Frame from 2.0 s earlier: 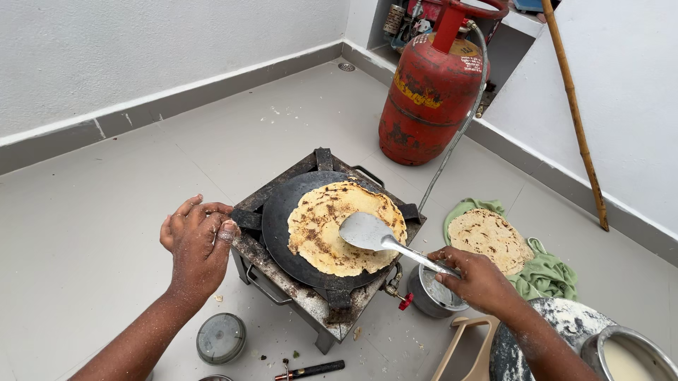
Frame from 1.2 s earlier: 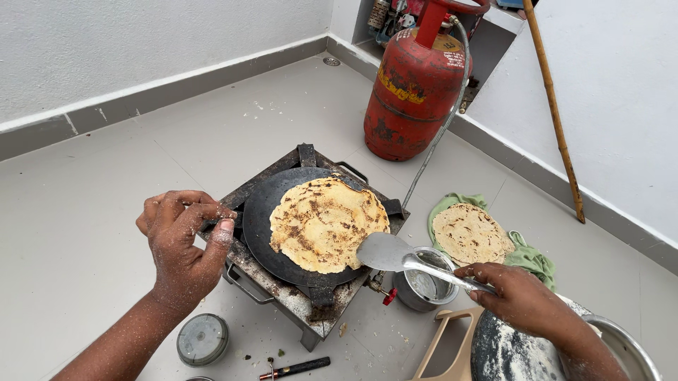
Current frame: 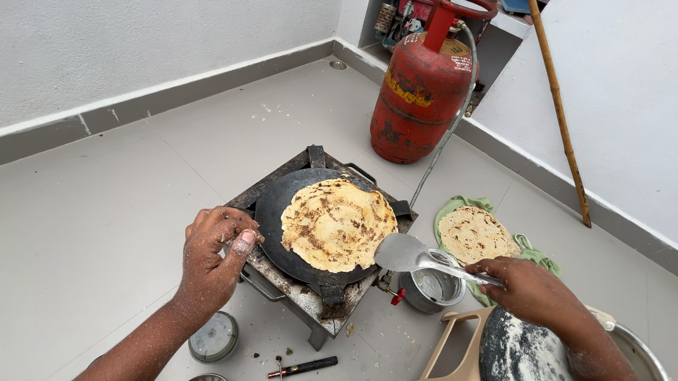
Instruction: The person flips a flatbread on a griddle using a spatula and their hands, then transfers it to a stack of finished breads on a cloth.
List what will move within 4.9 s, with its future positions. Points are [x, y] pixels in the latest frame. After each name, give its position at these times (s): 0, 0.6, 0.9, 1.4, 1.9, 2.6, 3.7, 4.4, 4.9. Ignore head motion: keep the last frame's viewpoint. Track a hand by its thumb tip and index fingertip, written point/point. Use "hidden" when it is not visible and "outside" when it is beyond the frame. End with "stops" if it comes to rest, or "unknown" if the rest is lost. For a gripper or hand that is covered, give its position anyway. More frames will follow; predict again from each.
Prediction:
metal spatula: [427, 260] [435, 223] [432, 226] [431, 220] [418, 252] [441, 287] [390, 268] [411, 221] [387, 239]
large browned flatbread: [338, 224] [338, 224] [338, 224] [338, 224] [338, 224] [338, 224] [339, 224] [343, 203] [334, 202]
left hand: [251, 233]/[260, 238] [253, 226]/[258, 225] [248, 227]/[250, 217] [245, 226]/[248, 217] [246, 228]/[249, 220] [237, 226]/[240, 219] [244, 226]/[247, 219] [231, 221]/[236, 214] [238, 217]/[242, 213]
right hand: [481, 291]/[472, 273] [473, 265]/[473, 246] [469, 267]/[469, 247] [467, 260]/[464, 240] [468, 288]/[459, 270] [509, 318]/[497, 306] [422, 305]/[421, 286] [449, 252]/[451, 241] [420, 269]/[419, 255]

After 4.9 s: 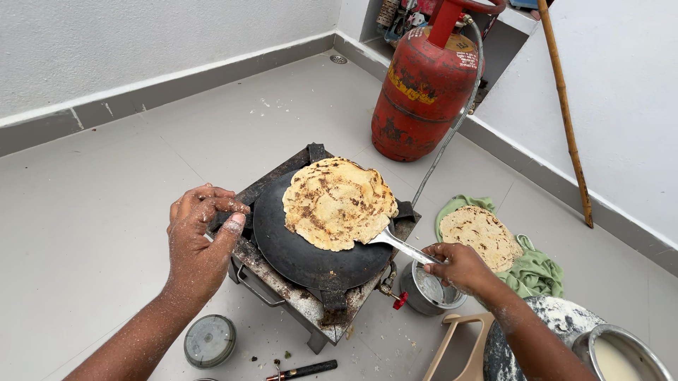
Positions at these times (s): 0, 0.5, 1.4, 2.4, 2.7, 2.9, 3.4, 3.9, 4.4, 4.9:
metal spatula: [391, 239] [407, 211] [409, 255] [389, 244] [382, 224] [350, 199] [271, 236] [312, 218] [388, 221] [383, 251]
large browned flatbread: [339, 202] [363, 160] [313, 231] stops
left hand: [241, 218]/[244, 214] [224, 211]/[227, 207] [204, 205]/[223, 216] [226, 220]/[238, 220] [252, 235]/[265, 253] [299, 274]/[310, 278] [298, 306]/[305, 288] [325, 307]/[327, 280] [316, 275]/[314, 254] [286, 204]/[265, 170]
right hand: [425, 270]/[424, 256] [417, 239]/[421, 222] [463, 288]/[456, 274] [438, 290]/[431, 270] [417, 284]/[412, 261] [357, 265]/[357, 242] [305, 327]/[298, 300] [318, 343]/[315, 313] [418, 297]/[421, 252] [428, 314]/[421, 288]

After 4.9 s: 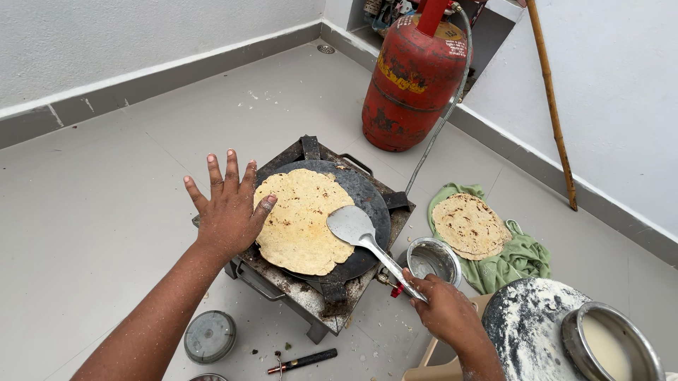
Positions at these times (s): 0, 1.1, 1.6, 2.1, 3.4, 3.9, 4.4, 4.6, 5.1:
metal spatula: [370, 242] [402, 284] [394, 268] [405, 283] [271, 280] [281, 263] [274, 257] [213, 212] [220, 213]
large browned flatbread: [304, 220] [304, 220] [304, 220] [304, 220] [304, 220] [316, 223] [325, 211] [331, 162] [339, 225]
left hand: [270, 197]/[249, 164] [248, 206]/[228, 174] [225, 200]/[213, 179] [238, 210]/[226, 187] [281, 319]/[286, 318] [279, 319]/[289, 302] [257, 318]/[271, 300] [214, 269]/[225, 254] [223, 260]/[234, 248]
right hand: [414, 303]/[408, 277] [471, 336]/[469, 325] [463, 334]/[459, 316] [478, 339]/[460, 311] outside/[295, 377] [332, 200]/[340, 192] [315, 168]/[321, 146] [370, 127]/[381, 108] [389, 273]/[393, 254]

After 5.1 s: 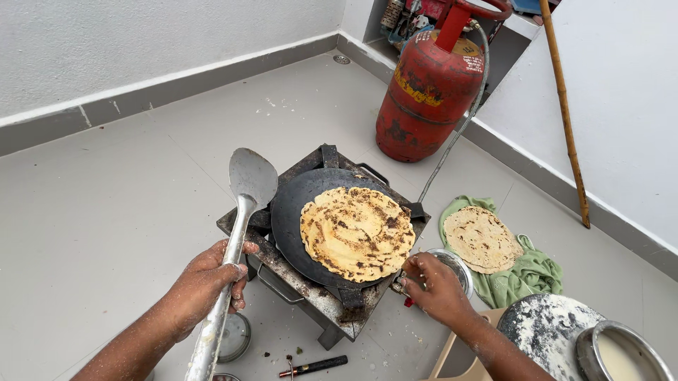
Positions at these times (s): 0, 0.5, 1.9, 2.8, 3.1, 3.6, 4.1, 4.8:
metal spatula: [243, 216] [251, 216] [337, 231] [351, 268] [359, 229] [365, 224] [476, 234] [443, 252]
left hand: [244, 263]/[254, 251] [251, 266]/[259, 257] [350, 294]/[344, 262] [268, 240]/[257, 213] [274, 248]/[260, 217] [275, 246]/[263, 218] [256, 234]/[254, 218] [331, 327]/[305, 327]
right hand: [406, 283]/[410, 264] [418, 262]/[406, 255] [350, 320]/[361, 276] [393, 339]/[375, 296] [377, 277]/[370, 244] [391, 280]/[380, 242] [483, 308]/[495, 266] [462, 332]/[466, 284]

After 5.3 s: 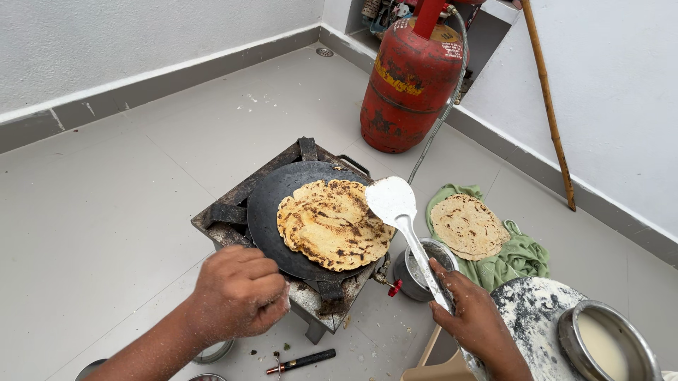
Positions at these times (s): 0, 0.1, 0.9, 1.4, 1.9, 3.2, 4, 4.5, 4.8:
metal spatula: [408, 230] [396, 235] [393, 197] [390, 209] [396, 217] [294, 322] [313, 295] [272, 266] [164, 207]
large browned flatbread: [335, 224] [335, 224] [335, 224] [335, 224] [335, 224] [335, 224] [335, 224] [333, 207] [344, 176]
left hand: [283, 291]/[265, 297] [239, 247]/[222, 267] [161, 226]/[151, 201] [186, 226]/[177, 200] [194, 224]/[187, 201] [293, 367]/[294, 350] [310, 327]/[315, 306] [253, 294]/[266, 282] [162, 236]/[179, 221]
right hand: [430, 308]/[432, 258] [427, 299]/[420, 252] [435, 229]/[428, 208] [437, 238]/[431, 222] [444, 255]/[438, 237] [338, 360]/outside [389, 294]/[392, 270] [376, 225]/[376, 216] [375, 140]/[378, 138]

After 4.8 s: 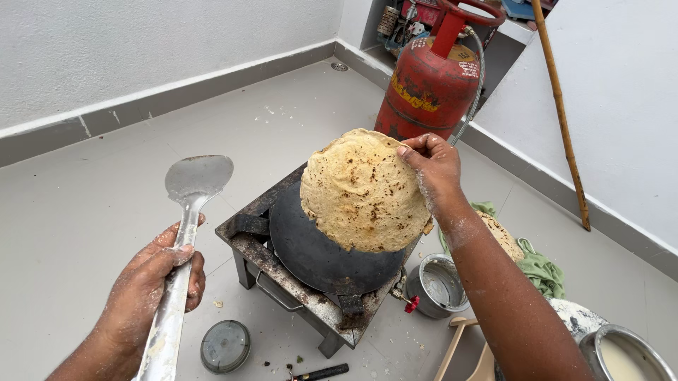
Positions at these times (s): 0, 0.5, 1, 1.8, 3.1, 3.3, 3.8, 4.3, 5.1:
metal spatula: [190, 217] [258, 250] [310, 243] [365, 284] [434, 289] [436, 245] [331, 234] [314, 219] [301, 252]
large browned flatbread: [364, 190] [364, 220] stops
left hand: [187, 246]/[202, 231] [252, 284]/[252, 267] [330, 288]/[319, 254] [255, 243]/[231, 201] [307, 261]/[291, 216] [314, 262]/[311, 262] [357, 323]/[360, 317] [322, 305]/[316, 294] [300, 315]/[303, 329]
right hand: [395, 154]/[398, 153] [433, 257]/[438, 252] [320, 347]/[331, 305] [433, 354]/[408, 317] [507, 354]/[487, 323] [492, 328]/[497, 299] [372, 353]/[367, 334] [411, 328]/[407, 322] [368, 366]/[351, 344]

